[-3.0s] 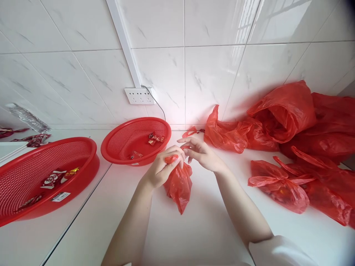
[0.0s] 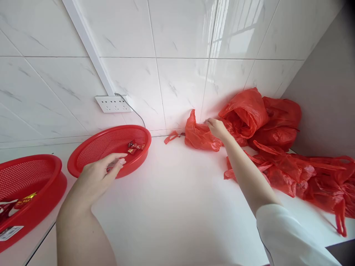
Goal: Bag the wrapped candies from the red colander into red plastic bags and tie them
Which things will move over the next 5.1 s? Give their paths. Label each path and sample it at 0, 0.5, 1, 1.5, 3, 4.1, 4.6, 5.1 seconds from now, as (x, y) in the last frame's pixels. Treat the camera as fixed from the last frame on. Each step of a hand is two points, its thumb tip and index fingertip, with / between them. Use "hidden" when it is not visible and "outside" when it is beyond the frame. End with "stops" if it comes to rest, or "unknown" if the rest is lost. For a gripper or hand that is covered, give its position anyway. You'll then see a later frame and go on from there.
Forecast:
red plastic bag with handles: hidden hidden hidden hidden (158, 158) (168, 169) (170, 170) (162, 170)
red plastic bag stuffed with spare bags: (202, 135) (194, 153) (186, 169) (162, 185) (203, 138) stops
left hand: (124, 161)/(124, 160) (140, 163)/(144, 162) (175, 171)/(176, 161) (154, 152)/(156, 153) (133, 158)/(130, 152) (172, 174)/(157, 182) (152, 171)/(150, 172) unknown
right hand: (209, 123)/(205, 124) (195, 130)/(195, 131) (186, 146)/(185, 149) (163, 177)/(162, 176) (179, 148)/(180, 152) (175, 153)/(179, 154) (188, 140)/(188, 140) (179, 180)/(177, 177)

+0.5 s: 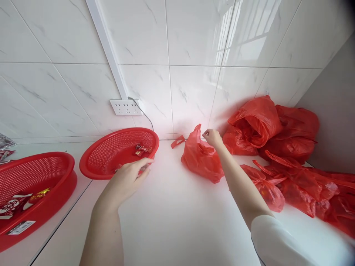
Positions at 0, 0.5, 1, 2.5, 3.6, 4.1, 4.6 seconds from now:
red plastic bag with handles: hidden hidden hidden (169, 162) (178, 175) (179, 176) (170, 174)
red plastic bag stuffed with spare bags: (202, 158) (195, 176) (171, 190) (214, 144) stops
left hand: (151, 166)/(154, 165) (185, 177)/(186, 167) (163, 156)/(165, 157) (143, 161)/(141, 155) (181, 179)/(166, 187) (161, 175)/(158, 176) unknown
right hand: (204, 135)/(204, 136) (195, 152)/(194, 154) (174, 183)/(172, 182) (190, 153)/(191, 157) (185, 159)/(190, 160) (199, 145)/(199, 146) (186, 186)/(185, 183)

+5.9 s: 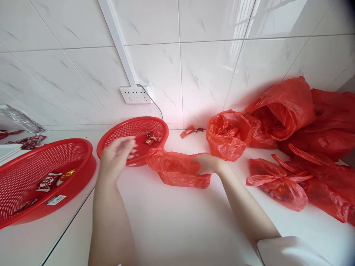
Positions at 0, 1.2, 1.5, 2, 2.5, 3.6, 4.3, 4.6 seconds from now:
red plastic bag with handles: (180, 169) (186, 189) stops
red plastic colander: (134, 140) (153, 143) (150, 132) (185, 119) (191, 124) (174, 113) (172, 116) (168, 117)
dark red wrapped candy: hidden (177, 139) (177, 139) (177, 139) (186, 151) (181, 177) stops
red wrapped candy: (133, 156) (133, 156) (133, 156) (133, 156) (133, 156) (133, 156) (193, 158) (193, 168)
left hand: (135, 142)/(133, 141) (128, 156)/(131, 157) (130, 153)/(133, 153) (166, 151)/(167, 148) (172, 152)/(173, 151) (159, 148)/(159, 146) (157, 148)/(157, 146) (155, 148)/(154, 146)
right hand: (199, 173)/(192, 167) (194, 172)/(189, 171) (196, 156)/(194, 156) (183, 153)/(189, 137) (187, 152)/(185, 152) (189, 151)/(187, 146) (186, 161)/(191, 163) (191, 176)/(189, 173)

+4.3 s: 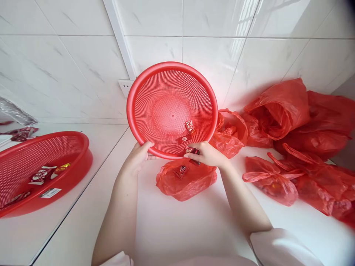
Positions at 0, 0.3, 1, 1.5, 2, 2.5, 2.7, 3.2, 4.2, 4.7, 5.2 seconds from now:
red plastic colander: (172, 112) (169, 112) (187, 114) (179, 114) (174, 114) (178, 116) (184, 115) (170, 113) (196, 86) (175, 96) outside
red plastic colander: (41, 173) (41, 173) (41, 173) (41, 173) (41, 173) (41, 173) (41, 173) (41, 173) (17, 179) (98, 139) (115, 139)
red wrapped candy: (192, 153) (192, 163) (190, 179) (190, 179) (190, 179) hidden hidden hidden hidden hidden hidden
red candy with round white label: (184, 139) (184, 139) (191, 143) (192, 154) (189, 152) (184, 181) stops
red and white patterned candy: (190, 126) (190, 126) (190, 126) (190, 126) (190, 126) (188, 140) (190, 140) (194, 152) (187, 173) stops
left hand: (157, 142)/(156, 141) (154, 143)/(153, 141) (159, 146)/(159, 143) (156, 144)/(154, 144) (153, 143)/(152, 142) (154, 144)/(153, 143) (157, 145)/(157, 143) (151, 143)/(151, 139) (84, 158)/(63, 163) (114, 151)/(114, 150) unknown
right hand: (185, 156)/(190, 159) (189, 171)/(188, 168) (183, 152)/(184, 144) (191, 158)/(181, 155) (191, 155)/(183, 149) (189, 146)/(185, 143) (187, 152)/(184, 144) (193, 156)/(187, 156) (225, 130)/(236, 120) (215, 135)/(224, 126) (80, 219)/(90, 184)

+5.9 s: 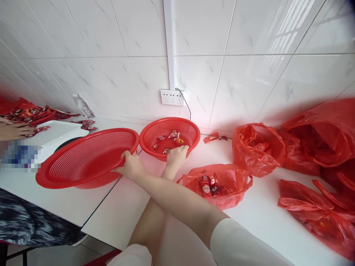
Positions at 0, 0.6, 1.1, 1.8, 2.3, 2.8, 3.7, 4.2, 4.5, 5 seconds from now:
red plastic bag with handles: (215, 186) (215, 186) (215, 186) (224, 179) (236, 168) (229, 186) (219, 176) (218, 174) (228, 175) (226, 170)
red plastic colander: (90, 158) (93, 160) (115, 149) stops
left hand: (191, 151)/(188, 152) (191, 151)/(187, 151) (190, 149)/(190, 141) (199, 159)/(194, 161) (210, 159)/(210, 134) (222, 153)/(227, 166) (207, 155)/(216, 152) (211, 155)/(214, 154) (198, 158)/(187, 162) (184, 158)/(176, 155)
right hand: (109, 172)/(120, 158) (117, 179)/(117, 175) (116, 206)/(113, 194) (249, 167)/(243, 157) (265, 148)/(275, 139) (234, 160)/(231, 150) (224, 153)/(216, 140) (231, 148)/(228, 155) (255, 134)/(246, 155) (283, 134)/(277, 152)

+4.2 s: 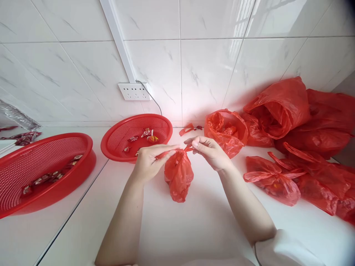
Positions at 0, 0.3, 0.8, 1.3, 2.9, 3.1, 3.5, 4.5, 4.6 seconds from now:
red plastic bag with handles: (179, 174) (189, 172) (190, 166) (196, 172) hidden (331, 227) stops
red plastic bag stuffed with spare bags: (226, 132) (226, 132) (226, 132) (226, 132) (226, 132) (226, 132) (226, 132) (192, 152) (194, 151)
left hand: (174, 154)/(178, 152) (162, 159)/(149, 167) (152, 161)/(139, 160) (171, 153)/(169, 162) (157, 155)/(155, 164) (135, 148)/(137, 153) (135, 148)/(138, 153) (178, 158)/(188, 156) (179, 161)/(191, 157)
right hand: (191, 143)/(192, 150) (212, 125)/(209, 147) (238, 121)/(236, 138) (191, 167)/(199, 153) unknown

